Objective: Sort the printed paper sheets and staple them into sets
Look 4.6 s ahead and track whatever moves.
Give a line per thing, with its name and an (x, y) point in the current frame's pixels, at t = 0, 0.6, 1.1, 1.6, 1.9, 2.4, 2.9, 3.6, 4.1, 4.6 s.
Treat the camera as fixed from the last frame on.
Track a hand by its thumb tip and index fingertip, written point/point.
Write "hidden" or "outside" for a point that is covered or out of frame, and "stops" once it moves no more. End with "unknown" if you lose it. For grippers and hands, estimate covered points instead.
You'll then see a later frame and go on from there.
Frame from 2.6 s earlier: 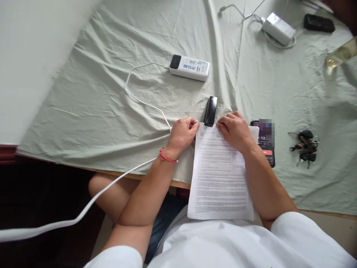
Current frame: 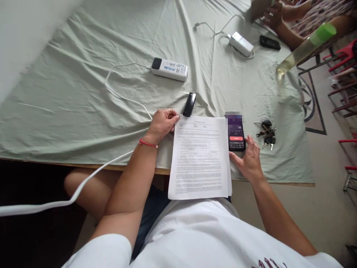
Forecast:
stack of printed paper sheets: (201, 156) (201, 157) (200, 155) (203, 159) (203, 141) (202, 126) (201, 124) (191, 126) stops
smartphone with purple screen: (236, 132) (240, 123) (245, 114) (237, 107) stops
left hand: (180, 117)/(179, 119) (180, 118)/(179, 119) (179, 116)/(178, 119) (183, 120)/(181, 123) (173, 106)/(170, 109) (176, 105)/(177, 113) (175, 102)/(176, 110) stops
right hand: (229, 151)/(247, 134) (233, 135)/(254, 122) (236, 124)/(243, 112) (219, 124)/(222, 111) (223, 126)/(224, 112) (219, 121)/(219, 117) (221, 119)/(222, 119) unknown

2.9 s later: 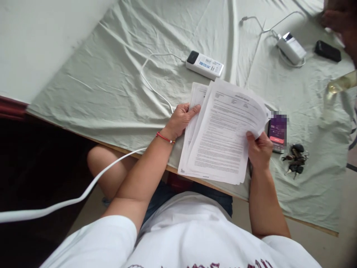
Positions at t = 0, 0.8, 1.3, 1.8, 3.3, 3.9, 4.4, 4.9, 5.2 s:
stack of printed paper sheets: (224, 132) (214, 133) (215, 133) (213, 134) (212, 130) stops

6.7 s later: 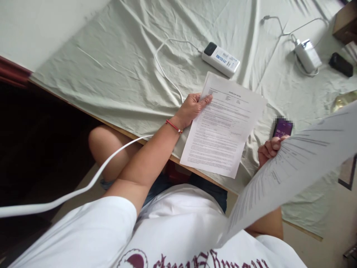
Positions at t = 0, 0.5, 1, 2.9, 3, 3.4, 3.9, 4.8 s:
stack of printed paper sheets: (221, 126) (233, 134) (234, 131) (221, 128) (221, 129) (236, 124) (230, 130) (228, 128)
right hand: (283, 141)/(281, 140) (257, 136)/(260, 132) (260, 134)/(265, 128) unknown

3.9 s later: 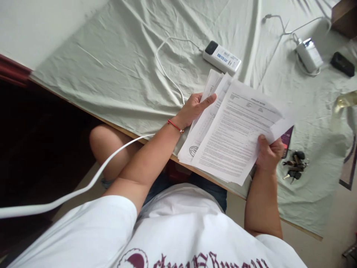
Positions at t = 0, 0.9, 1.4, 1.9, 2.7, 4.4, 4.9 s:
stack of printed paper sheets: (231, 130) (229, 127) (230, 128) (236, 126) (228, 129) (269, 135) (255, 160)
left hand: (220, 95)/(218, 104) (219, 97)/(218, 101) (219, 98)/(218, 98) (219, 96)/(218, 102) (222, 106)/(221, 103) (225, 155)/(224, 134) (219, 165)/(213, 147)

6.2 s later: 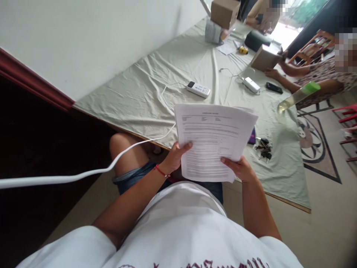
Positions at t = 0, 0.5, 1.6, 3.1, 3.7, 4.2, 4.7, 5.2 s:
stack of printed paper sheets: (211, 143) (209, 152) (207, 147) (212, 153) (208, 154) stops
left hand: (194, 144)/(196, 138) (197, 143)/(199, 138) (201, 133)/(203, 136) (195, 117)/(193, 123) (194, 124)/(194, 126) stops
right hand: (221, 161)/(217, 154) (221, 158)/(217, 153) (202, 118)/(197, 120) (199, 123)/(199, 128) (208, 121)/(206, 126) (210, 119)/(207, 123) (211, 119)/(202, 113) (208, 121)/(199, 117)

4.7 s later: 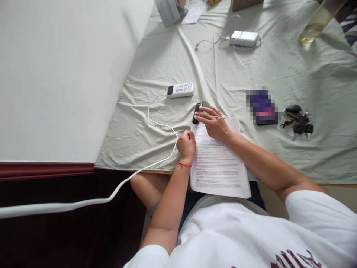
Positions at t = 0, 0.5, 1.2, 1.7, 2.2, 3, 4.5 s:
stack of printed paper sheets: (218, 159) (218, 159) (218, 159) (221, 165) (215, 163) (215, 156) (207, 144)
black stapler: (197, 113) (198, 114) (200, 115) (206, 115) stops
left hand: (190, 132)/(194, 137) (190, 133)/(193, 138) (202, 141)/(200, 148) (198, 153)/(198, 156) (193, 156)/(195, 153) (196, 160)/(197, 156) (191, 163)/(190, 165)
right hand: (206, 120)/(193, 119) (204, 123)/(192, 124) (205, 124)/(192, 125) (217, 113)/(209, 113) (212, 117)/(210, 118) (216, 117)/(221, 113) (216, 107)/(217, 105)

